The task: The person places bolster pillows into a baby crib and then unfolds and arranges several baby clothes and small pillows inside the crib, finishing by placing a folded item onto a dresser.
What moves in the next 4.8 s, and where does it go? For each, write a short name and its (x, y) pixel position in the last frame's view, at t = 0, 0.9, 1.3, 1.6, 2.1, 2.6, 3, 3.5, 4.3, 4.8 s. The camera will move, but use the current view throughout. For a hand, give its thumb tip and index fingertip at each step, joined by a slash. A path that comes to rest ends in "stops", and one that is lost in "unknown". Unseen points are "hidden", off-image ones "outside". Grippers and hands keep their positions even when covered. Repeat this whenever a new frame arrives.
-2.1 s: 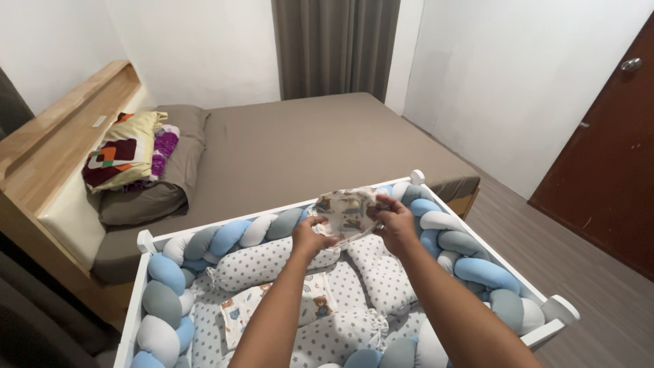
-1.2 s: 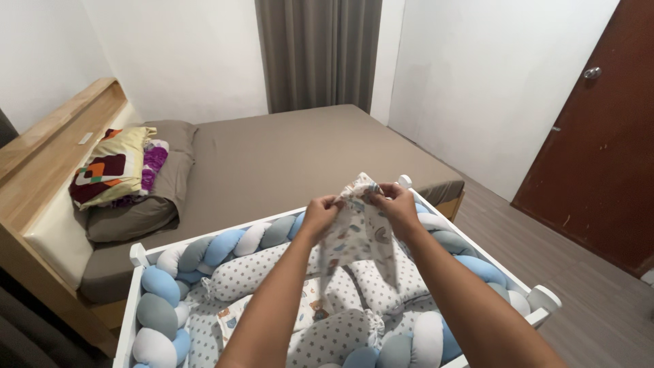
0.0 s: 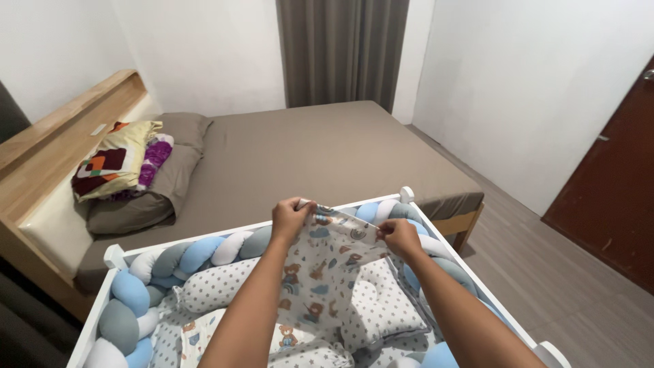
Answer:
bear-print pillowcase: (323, 264) (335, 254) (317, 264) (327, 238) (321, 263) (326, 252) (331, 238) (299, 252) (285, 274) (287, 277)
left hand: (314, 204)/(310, 206) (302, 205)/(299, 207) (333, 211)/(324, 199) (300, 272)/(303, 265) (305, 219)/(298, 221) (290, 194)/(283, 193) (301, 220)/(292, 213) (263, 201)/(272, 199) (264, 259)/(274, 232) (272, 273)/(282, 248)
right hand: (378, 233)/(378, 230) (374, 204)/(373, 204) (328, 215)/(327, 200) (360, 179)/(358, 181) (333, 222)/(353, 195) (321, 228)/(323, 224) (338, 199)/(341, 200) (351, 215)/(354, 211) (358, 297)/(366, 284) (359, 313)/(362, 305)

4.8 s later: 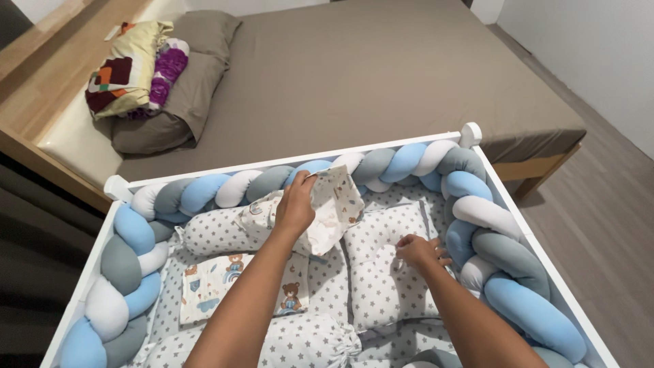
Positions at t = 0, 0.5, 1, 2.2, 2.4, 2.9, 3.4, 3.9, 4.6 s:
bear-print pillowcase: (320, 210) (317, 212) (320, 208) (331, 213) (340, 211) (349, 217) (336, 208) (334, 209) (342, 204)
star-print baby pillow with gray trim: (388, 266) (387, 265) (425, 193) (417, 181) (431, 183) (445, 185) (433, 180) (411, 154) (431, 186)
left hand: (304, 203)/(317, 177) (303, 213)/(312, 186) (298, 189)/(302, 164) (344, 179)/(349, 148) (350, 167)/(359, 142) (386, 184)/(391, 150) (335, 175)/(337, 145) (318, 170)/(335, 141) (331, 154)/(352, 130)
right hand: (394, 253)/(399, 245) (402, 246)/(402, 242) (447, 195)/(449, 190) (411, 172)/(396, 180) (407, 176)/(395, 185) (400, 185)/(389, 187) (447, 159)/(441, 163) (453, 166)/(455, 149) (437, 171)/(424, 159)

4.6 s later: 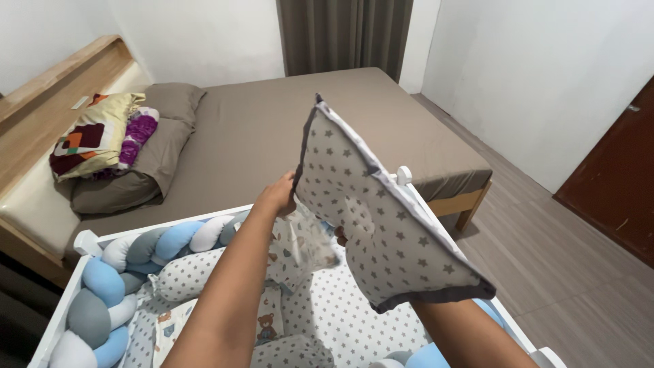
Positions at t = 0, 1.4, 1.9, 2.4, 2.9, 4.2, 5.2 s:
bear-print pillowcase: (301, 243) (285, 236) (285, 234) (283, 195) (274, 201) (331, 173) (330, 175)
star-print baby pillow with gray trim: (373, 217) (363, 236) (349, 245) (347, 261) (340, 266) (325, 231) (318, 232)
left hand: (287, 199)/(304, 178) (318, 175)/(315, 171) (322, 185)/(323, 174) (336, 194)/(351, 170) (340, 183)/(339, 182) (273, 186)/(271, 184) (300, 209)/(295, 209)
right hand: (374, 203)/(365, 195) (364, 194)/(351, 198) (327, 214)/(330, 184) (337, 193)/(337, 180) (337, 196)/(353, 166) (355, 196)/(382, 178) (345, 179)/(376, 160)

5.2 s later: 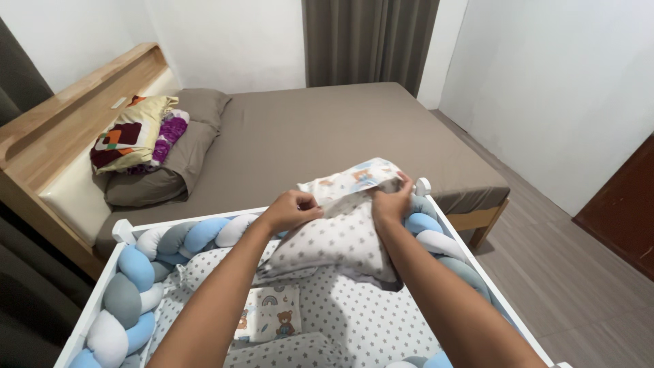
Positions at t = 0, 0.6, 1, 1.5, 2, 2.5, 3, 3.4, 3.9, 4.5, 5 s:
bear-print pillowcase: (349, 182) (297, 178) (302, 169) (319, 170) (332, 169) (331, 167) (328, 179) (330, 176) (320, 215) (312, 231) (308, 239)
star-print baby pillow with gray trim: (335, 237) (342, 253) (341, 252) (338, 251) (334, 228) (334, 216) (336, 225) (336, 214) (332, 181) (317, 179) (313, 184)
left hand: (319, 214)/(315, 213) (332, 185)/(334, 170) (315, 173)/(316, 171) (348, 187)/(352, 182) (304, 204)/(279, 185) (286, 174)/(293, 173) (303, 185)/(313, 178) (301, 182)/(300, 185) (295, 149)/(293, 155) (281, 156)/(275, 170) (282, 158)/(265, 181)
right hand: (364, 187)/(395, 169) (330, 212)/(336, 160) (325, 226)/(323, 184) (336, 197)/(334, 182) (362, 186)/(361, 176) (372, 186)/(377, 187) (376, 197)/(382, 198) (379, 192)/(377, 195) (385, 164)/(367, 195) (393, 169)/(358, 197) (381, 170)/(352, 201)

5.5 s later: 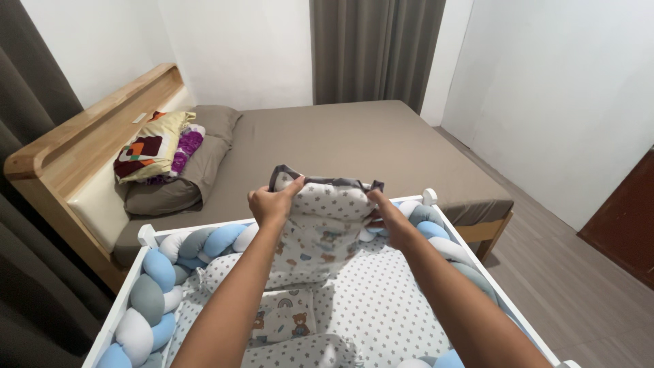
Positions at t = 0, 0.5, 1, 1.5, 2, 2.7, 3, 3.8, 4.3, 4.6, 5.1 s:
bear-print pillowcase: (315, 247) (324, 238) (349, 244) (373, 234) (386, 256) (396, 268) (396, 277) (386, 294) (381, 295) (372, 289) (374, 298)
star-print bolster pillow: (268, 274) (268, 274) (268, 274) (268, 274) (268, 274) (268, 274) (268, 274) (268, 274) (268, 274) (268, 274) (250, 242)
left hand: (302, 179)/(275, 193) (301, 192)/(283, 190) (300, 202)/(303, 203) (321, 209)/(318, 209) (339, 229)/(330, 225) (345, 240)/(344, 243) (356, 285)/(344, 261) (361, 303)/(339, 272) (356, 305)/(329, 267) (329, 283)/(321, 269) (296, 271)/(295, 227)
right hand: (370, 194)/(362, 208) (376, 208)/(383, 202) (403, 199)/(401, 199) (415, 201)/(422, 196) (425, 198)/(428, 199) (420, 281)/(424, 261) (418, 286)/(430, 269) (418, 291)/(419, 276) (413, 291)/(414, 277) (395, 278)/(394, 264) (333, 271)/(332, 255)

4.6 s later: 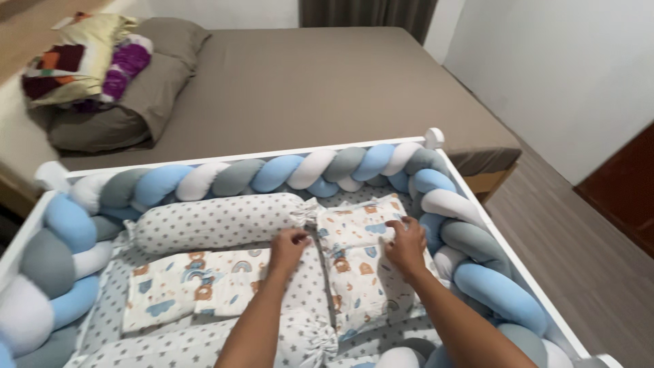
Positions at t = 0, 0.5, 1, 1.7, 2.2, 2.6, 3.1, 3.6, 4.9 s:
bear-print pillowcase: (366, 261) (370, 278) stops
star-print bolster pillow: (220, 222) (204, 214) (173, 205) (39, 239) (57, 253) (46, 248) (2, 258) (80, 241) (226, 216)
left hand: (314, 246)/(305, 231) (277, 236)/(275, 185) (259, 209)/(248, 176) (260, 214)/(236, 170) (267, 214)/(244, 170) (269, 209)/(245, 162) (271, 201)/(247, 156) (275, 200)/(251, 151) (274, 176)/(281, 172)
right hand: (388, 241)/(387, 225) (319, 235)/(318, 217) (313, 204)/(312, 179) (279, 173)/(287, 165) (287, 173)/(298, 170) (288, 169)/(281, 159) (278, 164)/(287, 152) (292, 158)/(296, 154) (315, 188)/(329, 189)

